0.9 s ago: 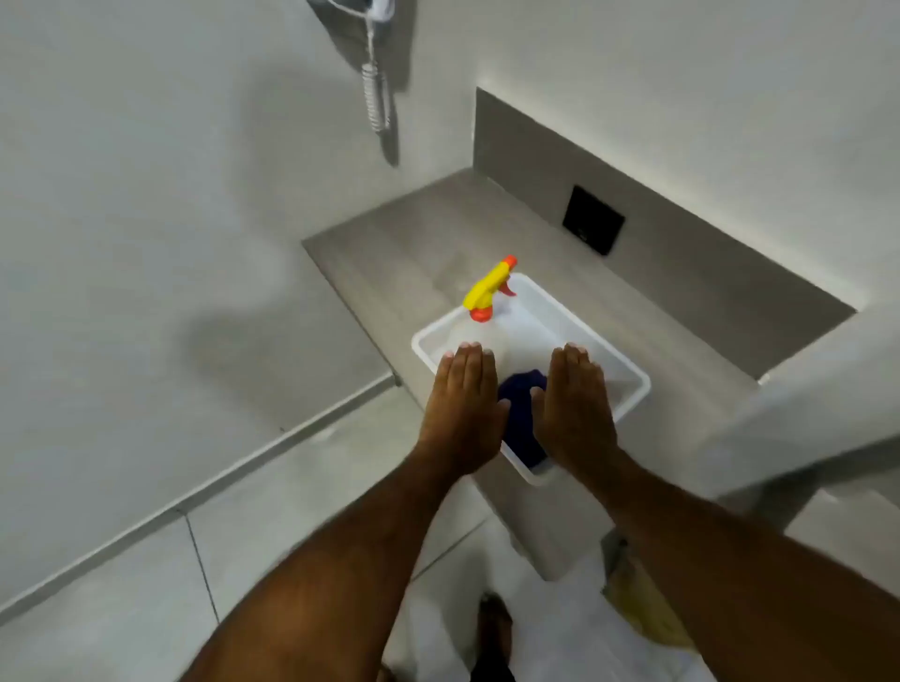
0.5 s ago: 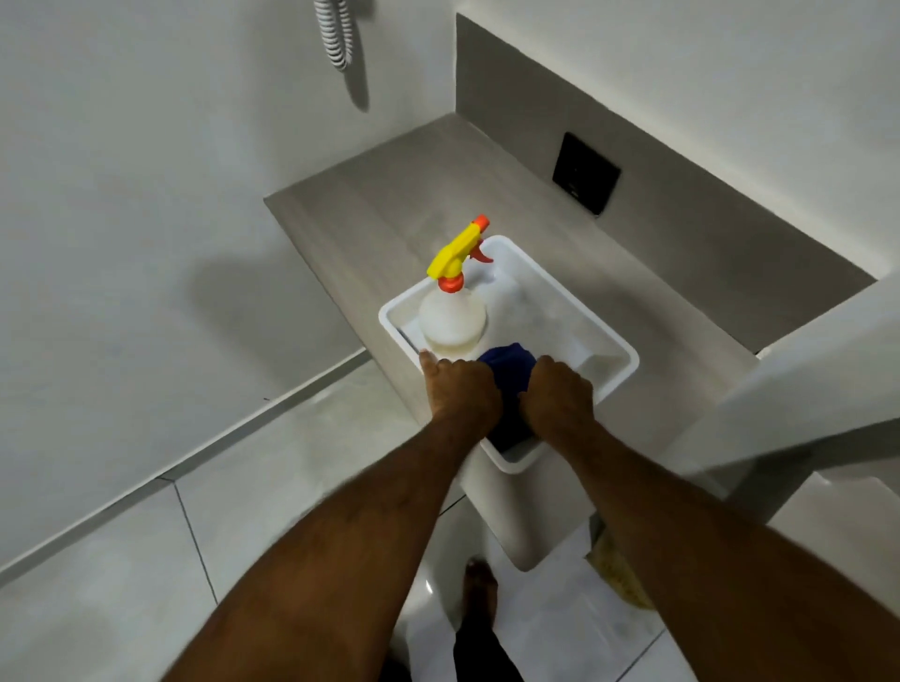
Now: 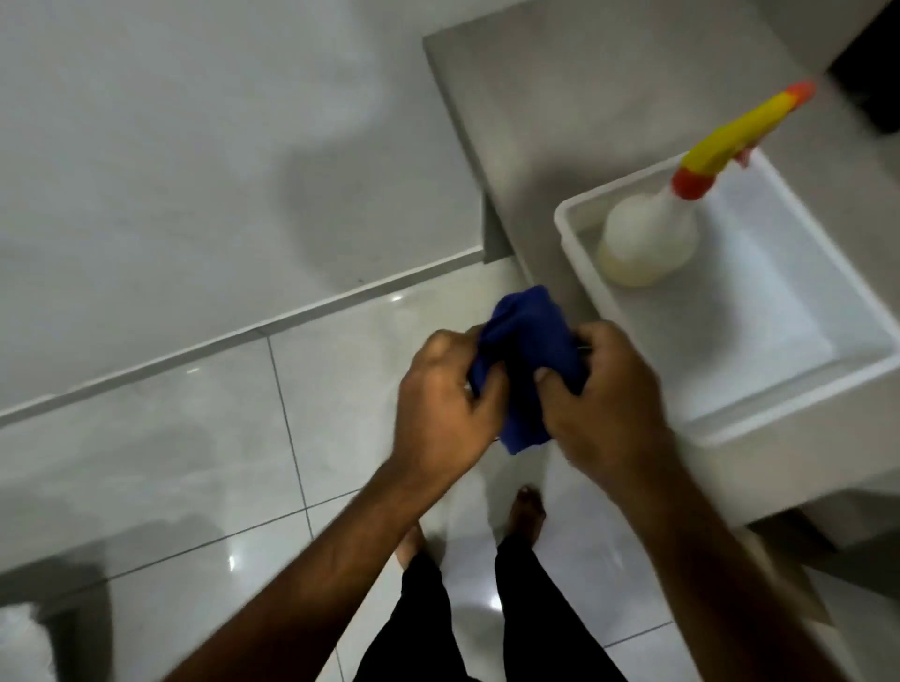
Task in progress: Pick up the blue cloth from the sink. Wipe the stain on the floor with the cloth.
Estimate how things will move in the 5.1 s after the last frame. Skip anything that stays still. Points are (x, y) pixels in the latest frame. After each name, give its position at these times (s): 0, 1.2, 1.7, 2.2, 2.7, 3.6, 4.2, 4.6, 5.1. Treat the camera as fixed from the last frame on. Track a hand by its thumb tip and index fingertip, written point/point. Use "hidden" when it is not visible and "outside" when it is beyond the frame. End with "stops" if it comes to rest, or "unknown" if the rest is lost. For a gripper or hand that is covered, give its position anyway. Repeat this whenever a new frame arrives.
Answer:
blue cloth: (529, 366) (460, 397) (458, 383) (444, 397) (438, 440) (461, 393) (484, 399) (417, 417) (425, 452)
left hand: (496, 362)/(495, 337) (408, 435)/(394, 418) (407, 436)/(394, 419) (407, 436)/(394, 418) (400, 433)/(389, 418) (395, 435)/(382, 418) stops
right hand: (538, 366)/(554, 340) (463, 403)/(466, 382) (446, 392)/(454, 374) (435, 407)/(438, 388) (428, 450)/(420, 430) (456, 401)/(459, 382) (475, 408)/(482, 389) (405, 429)/(400, 410) (409, 466)/(409, 439)

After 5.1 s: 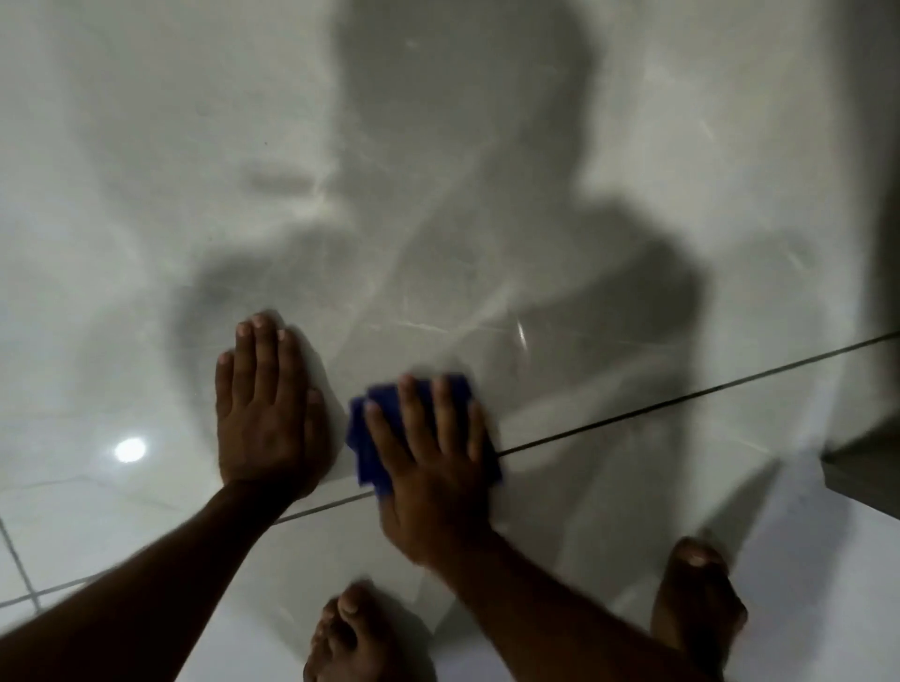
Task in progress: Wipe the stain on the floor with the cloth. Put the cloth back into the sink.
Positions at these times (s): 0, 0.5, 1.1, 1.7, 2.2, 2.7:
blue cloth: (419, 433) (517, 446) (469, 481) hidden hidden hidden
left hand: (315, 385)/(278, 329) (318, 381)/(280, 323) (368, 475)/(298, 431) unknown
right hand: (369, 479)/(370, 401) (456, 456)/(519, 405) (490, 527)/(508, 477) unknown

